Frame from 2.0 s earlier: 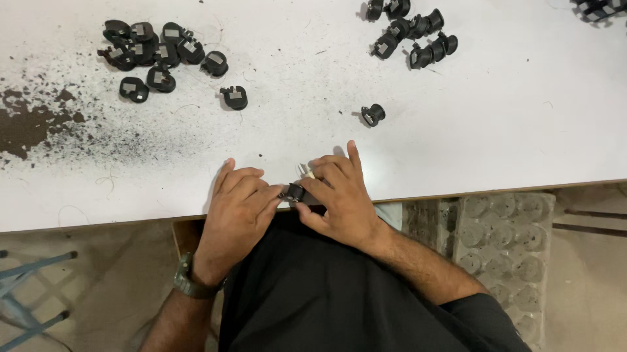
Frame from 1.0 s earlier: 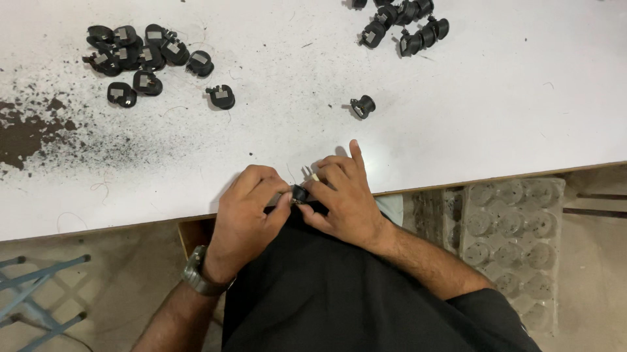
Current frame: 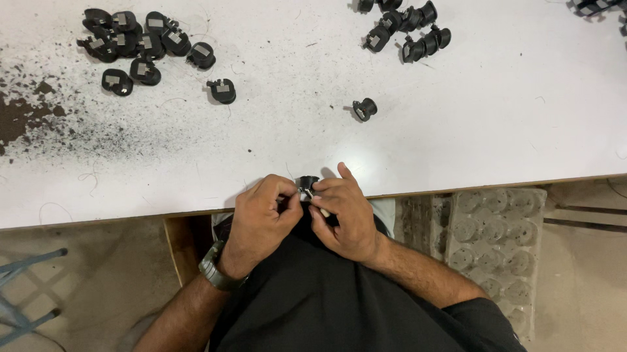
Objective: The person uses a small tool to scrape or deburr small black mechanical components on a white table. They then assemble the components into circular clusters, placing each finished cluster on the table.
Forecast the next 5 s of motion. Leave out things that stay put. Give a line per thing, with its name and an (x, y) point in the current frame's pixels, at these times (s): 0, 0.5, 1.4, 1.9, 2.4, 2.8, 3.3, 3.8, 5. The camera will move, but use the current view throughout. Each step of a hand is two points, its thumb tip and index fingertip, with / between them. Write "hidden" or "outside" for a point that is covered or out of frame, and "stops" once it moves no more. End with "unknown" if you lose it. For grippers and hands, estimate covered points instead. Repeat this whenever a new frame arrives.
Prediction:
small blade tool with taped handle: (319, 208) (302, 193) (293, 149) (289, 151) (284, 149) (284, 138) (285, 135) (288, 129) (280, 162)
black plastic bobbin: (308, 186) (297, 179) (337, 105) stops
black plastic bobbin: (222, 91) (222, 91) (180, 76) (268, 168) (266, 163) (264, 157) (267, 149) (266, 147) (261, 137)
left hand: (298, 195)/(291, 193) (284, 180)/(276, 180) (202, 81)/(172, 73) (274, 189)/(256, 153) (252, 170)/(247, 162) (242, 184)/(227, 170) (254, 156)/(253, 151) (254, 161)/(252, 154) (252, 148)/(249, 145)
right hand: (312, 208)/(315, 200) (299, 195)/(302, 190) (296, 164)/(285, 155) (285, 196)/(277, 157) (269, 179)/(277, 156) (267, 177)/(276, 148) (269, 167)/(276, 142) (272, 166)/(279, 140) (273, 161)/(269, 152)

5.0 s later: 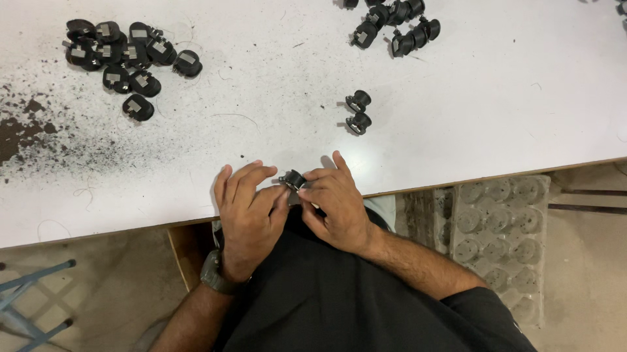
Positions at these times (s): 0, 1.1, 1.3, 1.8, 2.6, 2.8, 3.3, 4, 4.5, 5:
small blade tool with taped handle: (313, 203) (306, 157) (300, 164) (301, 165) (317, 173) (309, 205) (301, 205) (330, 160) (311, 168) (321, 180)
black plastic bobbin: (294, 181) (288, 177) (285, 182) (285, 183) (294, 181) (295, 182) (288, 182) (345, 116) stops
black plastic bobbin: (138, 108) (138, 108) (138, 108) (138, 108) (138, 108) (138, 108) (138, 108) (179, 126) (295, 185) (295, 179)
left hand: (284, 191)/(282, 189) (276, 189)/(271, 171) (271, 188)/(269, 178) (268, 192)/(267, 184) (280, 188)/(275, 189) (281, 189)/(276, 190) (272, 190)/(267, 191) (190, 137)/(166, 119) (289, 199)/(292, 184) (288, 198)/(283, 187)
right hand: (305, 201)/(303, 196) (294, 198)/(295, 166) (290, 199)/(287, 174) (290, 199)/(290, 176) (306, 196)/(304, 182) (301, 206)/(303, 195) (293, 204)/(290, 200) (336, 174)/(319, 170) (302, 203)/(304, 177) (316, 196)/(315, 189)

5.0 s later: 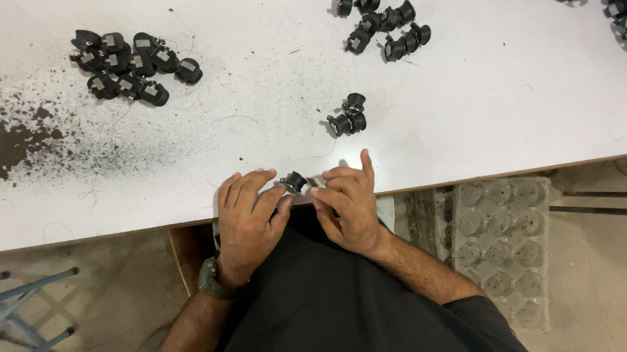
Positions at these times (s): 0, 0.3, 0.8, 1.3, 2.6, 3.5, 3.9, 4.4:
small blade tool with taped handle: (317, 182) (312, 201) (311, 200) (308, 197) (307, 163) (300, 174) (308, 168) (319, 180)
left hand: (286, 199)/(282, 189) (284, 193)/(281, 187) (287, 189)/(285, 185) (285, 187)/(286, 183) (276, 185)/(276, 178) (275, 197)/(275, 191) (264, 192)/(264, 188) (285, 191)/(283, 187)
right hand: (312, 197)/(311, 190) (304, 201)/(302, 192) (303, 199)/(301, 191) (306, 199)/(306, 196) (299, 196)/(298, 173) (295, 207)/(295, 185) (301, 204)/(302, 178) (314, 199)/(311, 189)

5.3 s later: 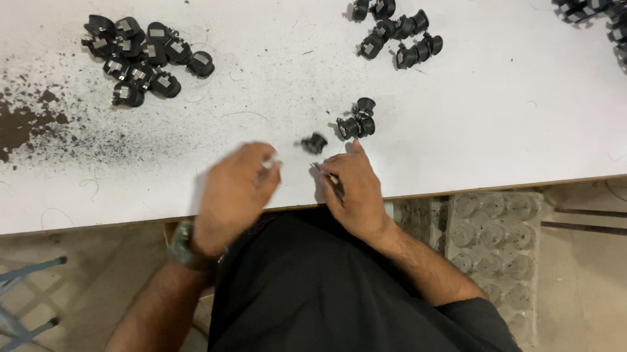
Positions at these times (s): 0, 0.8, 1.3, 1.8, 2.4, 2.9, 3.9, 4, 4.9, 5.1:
small blade tool with taped handle: (328, 176) (313, 173) (326, 172) (330, 165) (326, 177) (322, 209) (312, 203) (310, 202) (314, 163) (320, 164)
black plastic bobbin: (313, 144) (340, 14) stops
black plastic bobbin: (201, 64) (303, 189) (309, 187) (312, 191) (308, 191) (307, 186) (300, 181) (298, 181) (300, 178) (305, 184)
left hand: (278, 162)/(272, 153) (309, 205)/(304, 171) (289, 204)/(288, 197) (299, 205)/(290, 206) (290, 222)/(275, 201) (295, 202)/(294, 191) (290, 192)/(290, 186) (288, 192)/(289, 187) (287, 190)/(290, 174) (281, 194)/(283, 188)
right hand: (323, 179)/(325, 169) (306, 202)/(309, 178) (305, 199)/(320, 182) (319, 204)/(323, 174) (318, 197)/(315, 186) (315, 207)/(316, 200) (304, 209)/(310, 207) (306, 205)/(309, 202) (303, 193)/(306, 170) (308, 198)/(309, 174)

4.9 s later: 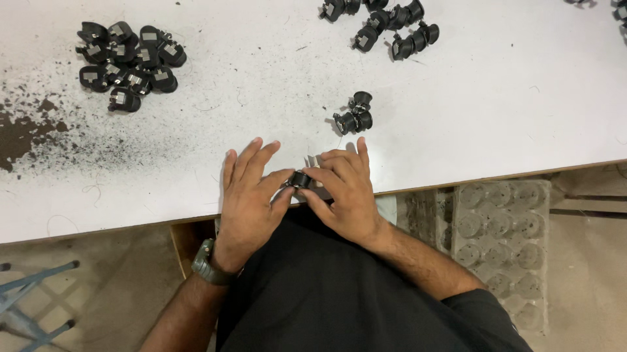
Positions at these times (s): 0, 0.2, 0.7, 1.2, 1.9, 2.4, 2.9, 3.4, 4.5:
small blade tool with taped handle: (313, 163) (319, 164) (314, 174) (309, 175) (314, 174) (313, 174) (320, 207) (310, 198) (360, 47)
black plastic bobbin: (300, 179) (305, 185) (301, 193) (301, 195) (300, 191) (299, 192) (305, 185) (304, 182) hidden
left hand: (288, 191)/(290, 175) (282, 195)/(283, 189) (278, 205)/(282, 181) (292, 198)/(289, 193) (281, 199)/(280, 195) (286, 195)/(283, 190) (292, 193)/(287, 192) (292, 192)/(288, 191) (129, 213)/(117, 202)
right hand: (304, 193)/(305, 171) (309, 199)/(309, 175) (306, 206)/(306, 183) (302, 207)/(303, 184) (301, 203)/(308, 183) (303, 204)/(307, 183) (310, 205)/(312, 196) (308, 203)/(308, 197) (351, 49)/(355, 43)

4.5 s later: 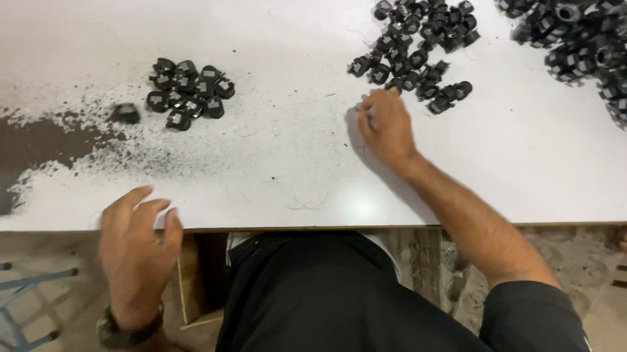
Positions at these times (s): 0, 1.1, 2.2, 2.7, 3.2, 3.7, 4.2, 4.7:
small blade tool with taped handle: (364, 110) (368, 181) (355, 194) (334, 217) (330, 218) (330, 217) (321, 210) (339, 176)
black plastic bobbin: (178, 120) (313, 180) (318, 197) (318, 194) (316, 195) (316, 192) stops
left hand: (177, 215)/(170, 205) (309, 194)/(310, 176) (311, 214)/(304, 199) (308, 207)/(305, 199) (306, 209)/(306, 204) (305, 204)/(304, 199) (302, 203)/(303, 197) (301, 201)/(295, 175)
right hand: (358, 110)/(361, 106) (368, 188)/(372, 171) (349, 206)/(348, 189) (326, 219)/(331, 211) (322, 219)/(325, 210) (323, 216)/(326, 209) (317, 212)/(319, 211) (327, 207)/(331, 184)

